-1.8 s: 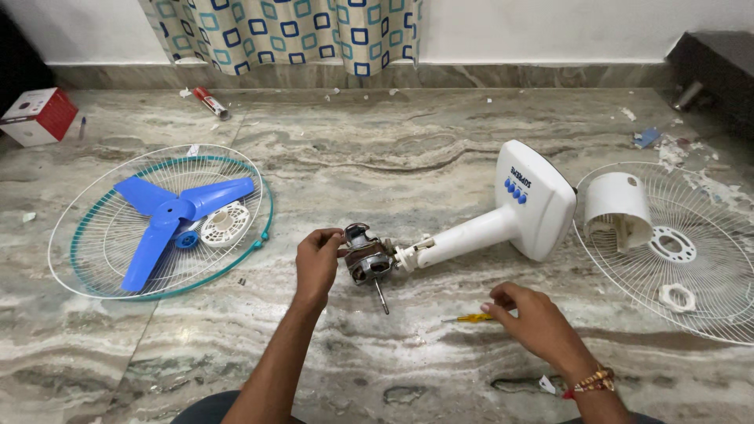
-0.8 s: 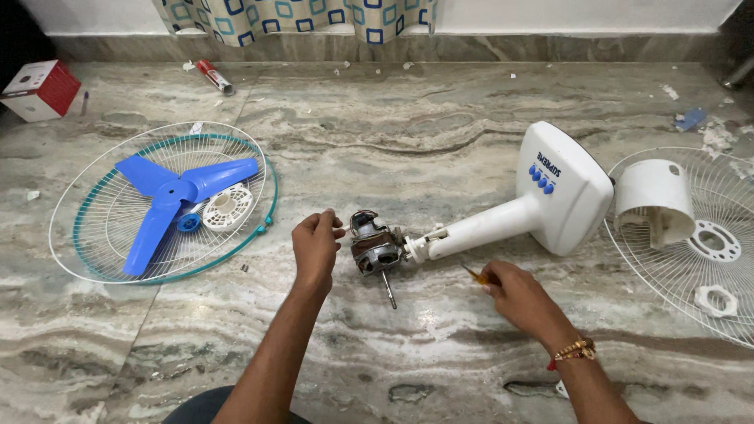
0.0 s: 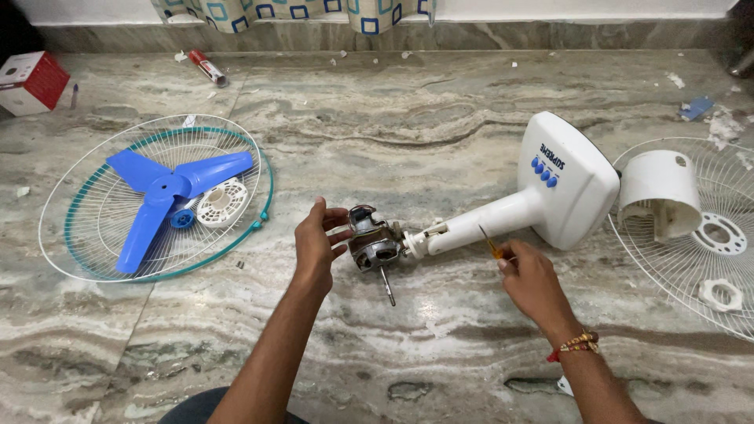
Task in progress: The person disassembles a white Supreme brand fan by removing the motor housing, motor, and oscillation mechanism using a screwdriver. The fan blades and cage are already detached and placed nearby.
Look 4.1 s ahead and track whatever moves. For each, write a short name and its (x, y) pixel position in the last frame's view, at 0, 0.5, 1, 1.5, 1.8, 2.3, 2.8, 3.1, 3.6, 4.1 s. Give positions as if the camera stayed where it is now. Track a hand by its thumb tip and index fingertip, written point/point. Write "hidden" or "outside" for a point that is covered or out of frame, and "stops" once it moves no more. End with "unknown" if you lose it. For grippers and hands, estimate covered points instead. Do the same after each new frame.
yellow screwdriver: (497, 252) (530, 315) (526, 308) (526, 308) (526, 308) (526, 308) (526, 308) (526, 308) hidden hidden
white fan stand with blue buttons: (534, 204) (534, 204) (534, 204) (534, 204) (532, 202) (545, 211) (546, 205) (540, 206) (548, 215) (551, 219)
left hand: (320, 203)/(344, 215) (333, 224)/(331, 203) (329, 221)/(334, 205) (371, 231)/(330, 245) (388, 246)/(380, 242) (384, 256)/(366, 241) (386, 249)/(367, 239) (391, 287)/(361, 294) (393, 273)/(397, 276) (385, 271)/(391, 277)
right hand: (502, 262)/(503, 253) (521, 319)/(539, 305) (493, 263)/(518, 264) (476, 241)/(492, 237) (472, 232)/(472, 232) (475, 240)/(471, 239) (482, 228)/(491, 189) (480, 250)/(483, 206) (473, 252)/(476, 216) (482, 252)/(481, 219)

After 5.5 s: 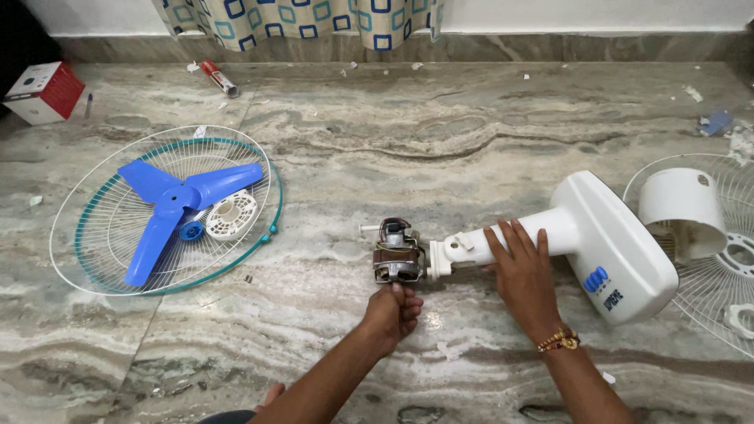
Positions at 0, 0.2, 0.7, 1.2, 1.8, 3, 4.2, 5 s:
metal fan motor: (397, 253) (397, 254) (397, 250) (396, 249) (395, 247) (385, 242) (376, 236) (346, 234)
white fan stand with blue buttons: (568, 231) (566, 233) (569, 233) (571, 234) (570, 233) (571, 237) (573, 239) (589, 242)
left hand: (397, 285)/(409, 294) (397, 282)/(412, 294) (399, 281)/(408, 285) (398, 286)/(405, 285) (393, 285)/(400, 282) (387, 275)/(384, 275) (378, 267)/(377, 267) (361, 263)/(359, 268)
right hand: (493, 262)/(488, 229) (490, 264)/(488, 230) (476, 271)/(478, 229) (468, 276)/(475, 232) (482, 272)/(477, 233) (499, 266)/(480, 231) (508, 268)/(485, 230) (525, 272)/(502, 242)

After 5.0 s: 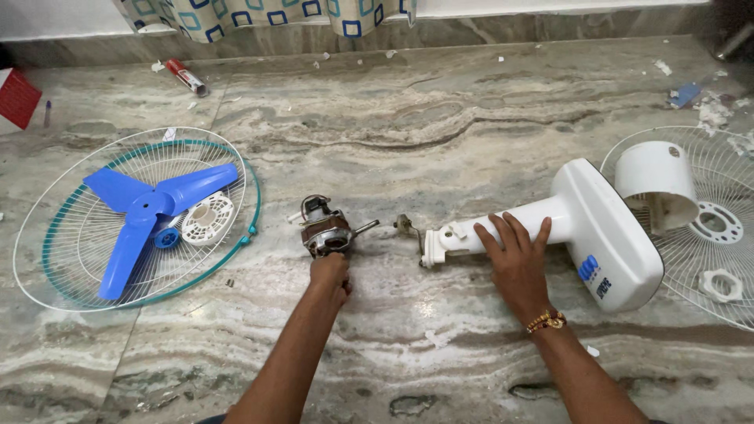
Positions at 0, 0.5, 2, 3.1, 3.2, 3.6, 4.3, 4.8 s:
metal fan motor: (325, 228) (340, 223) (338, 224) (319, 213) (308, 208) (293, 190) stops
white fan stand with blue buttons: (564, 219) (554, 218) stops
left hand: (343, 257)/(341, 261) (347, 255)/(347, 264) (333, 263)/(332, 266) (309, 246)/(307, 245) (301, 238)/(295, 238) (286, 220)/(283, 218) (283, 217)/(289, 224) (280, 221)/(260, 226)
right hand: (503, 253)/(479, 225) (486, 254)/(468, 225) (389, 326)/(381, 280) (353, 231)/(350, 229) (345, 223)/(341, 222) (326, 202)/(320, 201) (336, 218)/(335, 209) (369, 243)/(369, 234)

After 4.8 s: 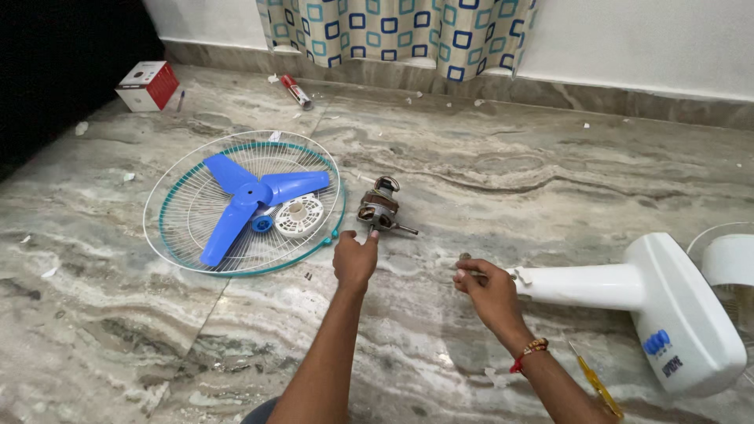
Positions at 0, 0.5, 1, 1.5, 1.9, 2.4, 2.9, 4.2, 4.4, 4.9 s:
yellow screwdriver: (595, 380) hidden hidden hidden hidden hidden hidden (586, 365) (586, 371) (550, 343)
white fan stand with blue buttons: (636, 289) (636, 289) (636, 289) (636, 289) (636, 289) (642, 296) (619, 280) (600, 263) stops
left hand: (375, 234)/(352, 235) (422, 258)/(405, 244) (465, 279)/(454, 265) (484, 284)/(474, 270) (490, 298)/(474, 286) (489, 308)/(465, 292) (487, 315)/(474, 308) (453, 262)/(445, 269) (451, 259)/(443, 261) (441, 246)/(437, 255)
right hand: (459, 274)/(458, 265) (536, 320)/(529, 310) (571, 320)/(562, 312) (570, 307)/(557, 309) (602, 299)/(587, 309) (604, 292)/(599, 296) (589, 287)/(579, 286) (591, 374)/(601, 375) (595, 390)/(610, 389) (565, 358)/(570, 351)

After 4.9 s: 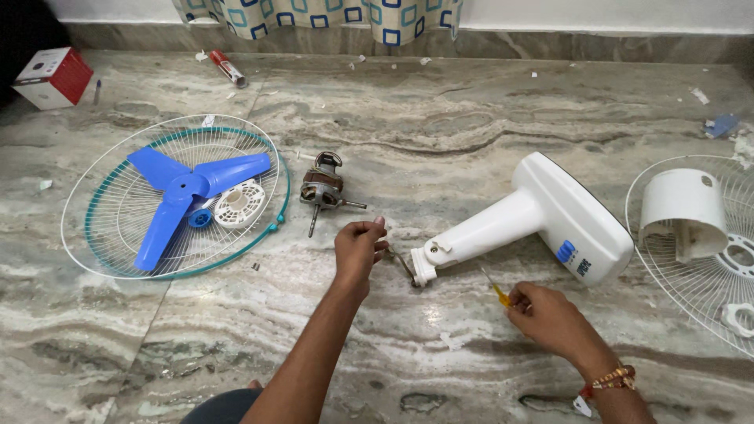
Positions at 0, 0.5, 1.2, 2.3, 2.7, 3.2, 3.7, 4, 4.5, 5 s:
yellow screwdriver: (503, 298) (491, 282) (503, 285) (507, 279) (498, 279) (478, 285) (484, 283) (485, 282) (481, 288) (511, 275)
white fan stand with blue buttons: (531, 211) (538, 210) (538, 210) (538, 214) (553, 218) (545, 218) (557, 224) (562, 228) (572, 236) (568, 232)
left hand: (380, 219)/(379, 228) (380, 230)/(383, 230) (396, 242)/(389, 226) (438, 298)/(432, 252) (447, 319)/(439, 265) (453, 327)/(446, 260) (456, 333)/(457, 264) stops
right hand: (510, 313)/(516, 305) (496, 279)/(487, 279) (495, 275)/(484, 282) (486, 279)/(476, 296) (483, 277)/(492, 262) (470, 286)/(479, 276) (471, 285)/(489, 282) (470, 285)/(490, 282) (469, 289)/(491, 288) (487, 278)/(516, 290)

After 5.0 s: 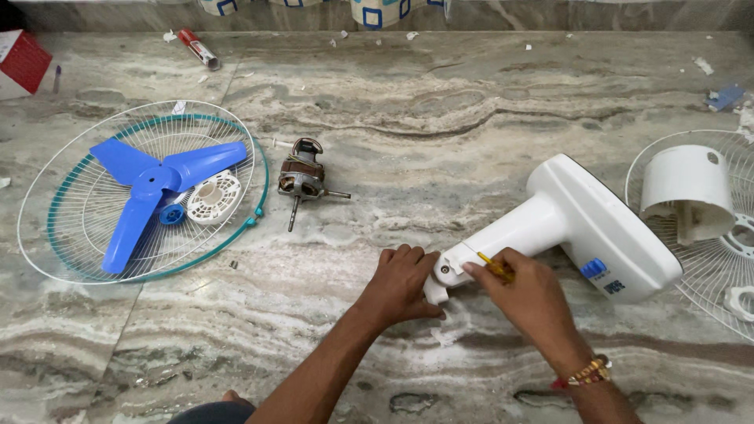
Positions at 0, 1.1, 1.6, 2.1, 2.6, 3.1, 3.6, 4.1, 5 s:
yellow screwdriver: (494, 266) hidden (533, 327) (533, 327) (533, 327) (533, 327) (533, 327) (533, 327) hidden
left hand: (439, 321)/(437, 256) (437, 318)/(430, 257) (433, 312)/(436, 250) (434, 314)/(435, 250) (433, 315)/(437, 250) (430, 309)/(417, 253) (425, 305)/(419, 261) (427, 311)/(418, 260) (423, 306)/(414, 256)
right hand: (470, 270)/(500, 280) (462, 265)/(470, 247) (443, 268)/(450, 247) (442, 264)/(447, 250) (450, 266)/(443, 255) (465, 262)/(464, 237) (437, 267)/(452, 249) (433, 260)/(449, 250) (440, 263)/(463, 241)

